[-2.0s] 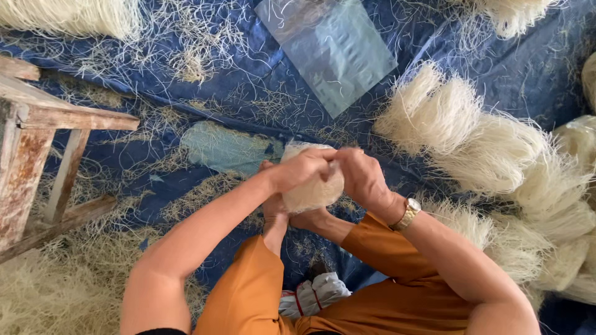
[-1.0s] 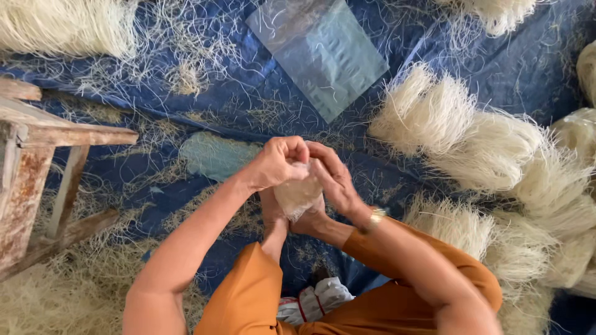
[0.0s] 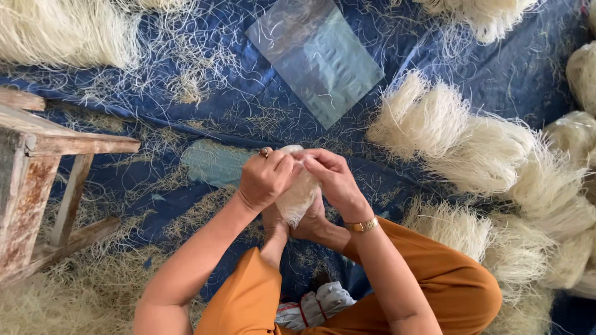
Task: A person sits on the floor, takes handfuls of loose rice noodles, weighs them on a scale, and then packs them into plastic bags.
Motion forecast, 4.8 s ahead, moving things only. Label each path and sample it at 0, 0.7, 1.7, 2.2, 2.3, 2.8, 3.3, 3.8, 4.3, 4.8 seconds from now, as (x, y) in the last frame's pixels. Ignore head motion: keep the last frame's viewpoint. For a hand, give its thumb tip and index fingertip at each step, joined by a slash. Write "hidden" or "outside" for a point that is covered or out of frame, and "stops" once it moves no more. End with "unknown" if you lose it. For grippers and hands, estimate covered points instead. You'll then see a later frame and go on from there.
plastic bag filled with rice noodles: (296, 189) (293, 175) (297, 170) (295, 181) (293, 180) (294, 187) (297, 182) (293, 175) (286, 184) (297, 177)
left hand: (299, 162)/(288, 163) (303, 197)/(290, 205) (278, 180)/(277, 192) (288, 200)/(275, 201) (289, 182)/(283, 189) (310, 157)/(296, 165) (303, 173)/(300, 170) (299, 164)/(296, 165) (296, 171)/(293, 173) (296, 169)/(294, 173)
right hand: (303, 157)/(297, 152) (320, 166)/(316, 169) (311, 185)/(307, 187) (306, 191)/(301, 196) (309, 177)/(305, 185) (298, 172)/(293, 157) (314, 162)/(310, 151) (311, 179)/(306, 179) (294, 168)/(289, 166) (300, 163)/(301, 156)

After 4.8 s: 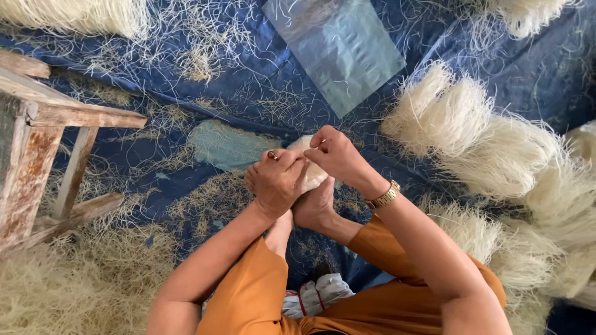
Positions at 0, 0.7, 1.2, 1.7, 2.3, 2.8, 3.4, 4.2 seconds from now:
plastic bag filled with rice noodles: (308, 167) (310, 171) (309, 157) (307, 156) (307, 155) (301, 149) (293, 146) (269, 332)
left hand: (308, 159)/(306, 162) (302, 166)/(304, 165) (313, 165)/(299, 171) (306, 163)/(297, 170) (301, 165)/(293, 164) (289, 159)/(287, 162) (259, 122)/(279, 128) (285, 279)/(331, 199)
right hand: (312, 152)/(313, 146) (313, 158)/(307, 166) (307, 154)/(306, 164) (317, 162)/(311, 160) (323, 154)/(321, 154) (307, 154)/(310, 153) (329, 135)/(319, 121) outside

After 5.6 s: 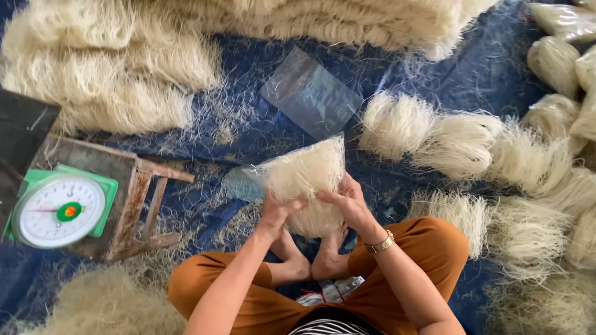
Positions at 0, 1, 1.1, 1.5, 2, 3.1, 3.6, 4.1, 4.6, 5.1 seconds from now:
plastic bag filled with rice noodles: (305, 184) (291, 158) (283, 159) (295, 172) (305, 183) outside outside hidden hidden hidden
clear plastic bag: (311, 95) (311, 95) (311, 95) (311, 95) (311, 95) (311, 95) (311, 95) (317, 86) (295, 86) (293, 188)
clear plastic bag: (311, 95) (311, 95) (311, 95) (311, 95) (311, 95) (311, 95) (311, 95) (316, 86) (294, 87) (293, 187)
left hand: (319, 200)/(303, 181) (313, 206)/(307, 191) (289, 185)/(280, 168) (284, 191)/(290, 173) (301, 209)/(297, 183) (301, 188)/(296, 177) (249, 212)/(243, 195) (331, 138)/(323, 128) (301, 124)/(301, 125) (285, 173)/(286, 173)
right hand: (312, 195)/(320, 173) (296, 202)/(302, 181) (286, 219)/(284, 196) (307, 201)/(316, 182) (311, 220)/(324, 162) outside (412, 210)/(411, 197) (330, 204)/(340, 195) (327, 142)/(322, 133) (292, 168)/(288, 173)

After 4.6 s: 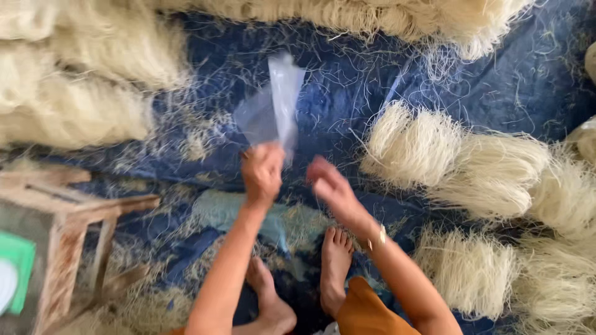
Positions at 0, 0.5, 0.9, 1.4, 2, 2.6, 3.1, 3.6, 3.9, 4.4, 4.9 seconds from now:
clear plastic bag: (272, 107) (267, 250) (291, 217) (277, 204) (242, 217) (237, 215) (239, 212) (231, 224) (249, 226) (198, 237) (248, 193)
clear plastic bag: (272, 107) (266, 252) (295, 217) (290, 203) (290, 132) (282, 134) stops
left hand: (283, 152)/(283, 153) (258, 227)/(260, 221) (247, 218)/(232, 209) (227, 195)/(233, 199) (189, 217)/(172, 209) (290, 227)/(287, 227) (265, 233)/(264, 229) (271, 240)/(267, 234) (242, 235)/(246, 235) (194, 266)/(164, 238) (253, 248)/(259, 223)
right hand: (315, 185)/(310, 165) (265, 230)/(259, 236) (343, 220)/(359, 217) (334, 218)/(335, 216) (330, 147)/(332, 150) (312, 172)/(320, 158) (329, 232)/(332, 229) (270, 233)/(275, 229) (296, 226)/(299, 220) (242, 260)/(222, 258) (298, 228)/(287, 225)

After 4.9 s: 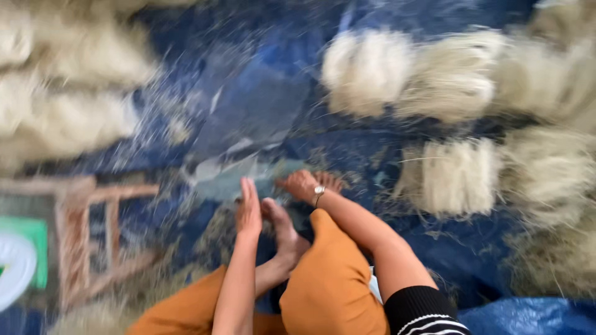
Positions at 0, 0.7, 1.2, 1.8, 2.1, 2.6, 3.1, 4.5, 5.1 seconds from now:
bundle of loose rice noodles: (452, 177) (452, 177) (446, 169) (416, 181) (421, 182) (412, 187) stops
left hand: (249, 208)/(250, 183) (345, 178)/(344, 172) (440, 173)/(422, 169) (405, 188)/(388, 178) (397, 191)/(379, 186) (404, 195)/(385, 179) (415, 203)/(377, 189) (419, 207)/(402, 194) (429, 204)/(409, 195)
right hand: (289, 183)/(280, 184) (488, 188)/(506, 182) (465, 173)/(479, 172) (458, 161)/(483, 137) (452, 162)/(470, 147) (455, 165)/(458, 156) (457, 170)/(453, 166) (451, 177)/(449, 170) (447, 167)/(449, 162)

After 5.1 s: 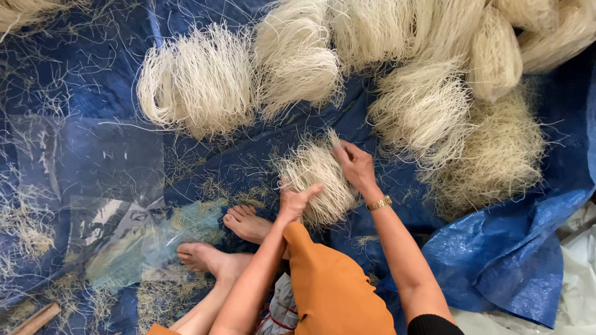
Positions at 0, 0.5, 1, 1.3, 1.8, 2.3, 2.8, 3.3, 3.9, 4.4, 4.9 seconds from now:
clear plastic bag: (121, 234) (121, 234) (121, 234) (121, 234) (121, 234) (121, 234) (121, 234) (121, 234) (126, 220) (124, 216) (112, 224)
bundle of loose rice noodles: (315, 181) (306, 186) (277, 196) (121, 263) (148, 314) (233, 208) (206, 254) (186, 280) (182, 282) (202, 263) (193, 267)
left hand: (334, 189)/(317, 182) (324, 197)/(313, 193) (308, 211)/(287, 183) (180, 290)/(133, 229) (163, 313)/(159, 278) (207, 225)/(198, 236) (228, 265)/(206, 255) (167, 280)/(163, 286) (159, 241)/(172, 226) (160, 248)/(167, 229) (153, 257)/(155, 251)
right hand: (334, 148)/(335, 139) (307, 179)/(322, 154) (277, 205)/(278, 155) (139, 281)/(130, 196) outside/(159, 271) (219, 266)/(181, 193) (202, 295)/(167, 241) (210, 298)/(178, 254) (206, 296)/(167, 263) (190, 275)/(187, 238) (167, 272)/(190, 245)

